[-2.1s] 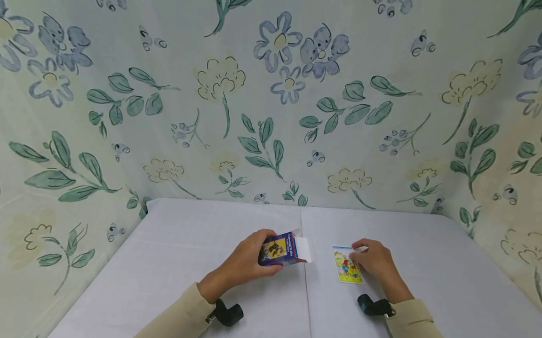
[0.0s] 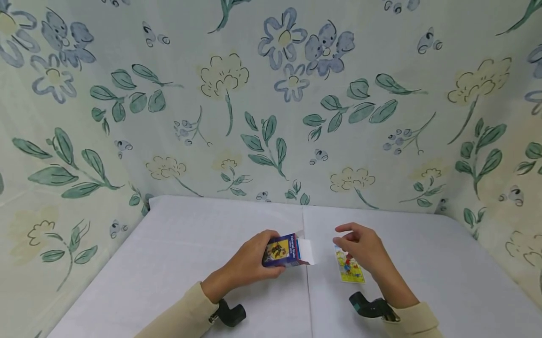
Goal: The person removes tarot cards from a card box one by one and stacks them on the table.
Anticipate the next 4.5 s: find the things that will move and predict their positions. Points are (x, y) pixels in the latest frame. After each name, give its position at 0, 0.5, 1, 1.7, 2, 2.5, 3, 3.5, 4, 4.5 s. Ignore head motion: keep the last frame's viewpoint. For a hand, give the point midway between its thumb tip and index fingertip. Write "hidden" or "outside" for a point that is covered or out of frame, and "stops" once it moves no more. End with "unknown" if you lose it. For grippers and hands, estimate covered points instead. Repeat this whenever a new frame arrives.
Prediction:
blue tarot card with a robed figure: hidden hidden hidden hidden (302, 252) (306, 251) (311, 249) (317, 245) (325, 239) (337, 238)
right hand: (340, 236) (324, 235) (312, 244) (306, 250) (307, 252) (315, 248) (325, 244) (339, 240) (349, 235) (358, 233)

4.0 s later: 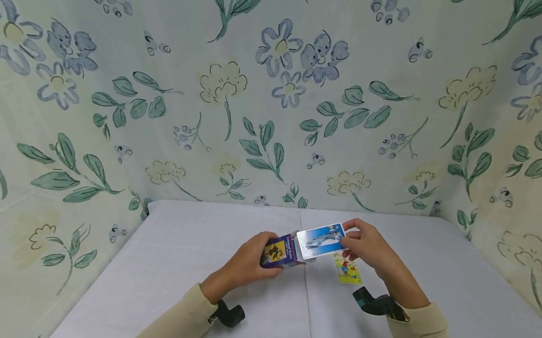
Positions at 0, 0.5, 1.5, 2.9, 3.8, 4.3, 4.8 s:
blue tarot card with a robed figure: (322, 240) (334, 239) (341, 226) (348, 244) (351, 255) (348, 260) (349, 263)
right hand: (345, 236) (355, 234) (355, 233) (362, 237) (362, 247) (361, 252) (360, 255)

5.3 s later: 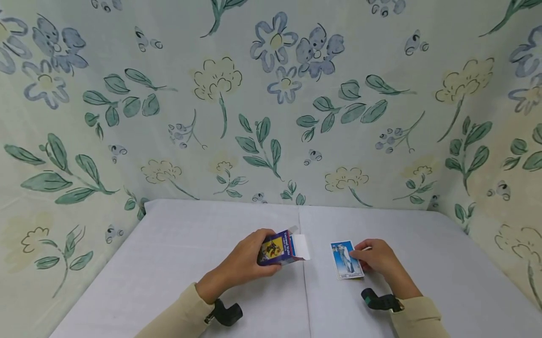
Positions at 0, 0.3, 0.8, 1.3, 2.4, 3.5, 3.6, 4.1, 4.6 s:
left hand: (283, 250) (282, 251) (282, 250) (282, 251) (281, 251) (284, 256) (284, 257) (286, 259) (288, 261)
right hand: (360, 254) (361, 256) (360, 257) (359, 257) (359, 257) (342, 242) (341, 243) (329, 243) (316, 249)

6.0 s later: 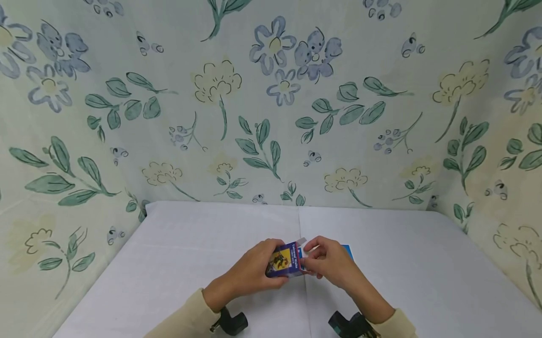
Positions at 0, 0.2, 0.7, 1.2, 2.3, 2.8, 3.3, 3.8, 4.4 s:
purple tarot card box: (284, 260) (284, 259) (283, 261) (282, 258) (277, 254) (278, 256) (278, 255) (279, 251) (279, 249)
tarot card with yellow stars: (302, 254) (302, 255) (304, 258) (307, 255) (312, 242) (320, 239) (328, 229) (336, 227) (352, 240)
left hand: (292, 263) (291, 263) (291, 263) (290, 260) (288, 255) (287, 256) (286, 257) (287, 253) (289, 250)
right hand: (307, 257) (307, 256) (309, 255) (316, 250) (336, 235) (345, 231) (354, 227) (358, 224) (362, 220)

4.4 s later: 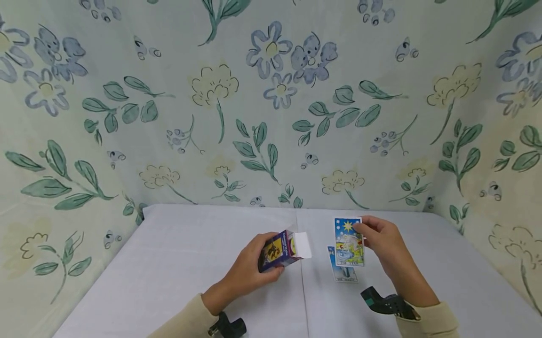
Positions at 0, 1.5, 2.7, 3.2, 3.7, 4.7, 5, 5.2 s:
tarot card with yellow stars: (349, 241) (343, 249) (342, 255) (343, 258) (342, 260) stops
right hand: (359, 222) (355, 240) (355, 247) (355, 250) (356, 254) stops

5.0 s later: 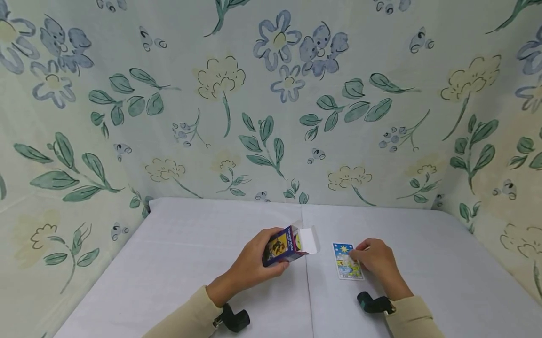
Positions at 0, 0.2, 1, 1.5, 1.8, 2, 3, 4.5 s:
right hand: (362, 255) (362, 253) (344, 235) (329, 235) (317, 240) (313, 243) (307, 248) (317, 242)

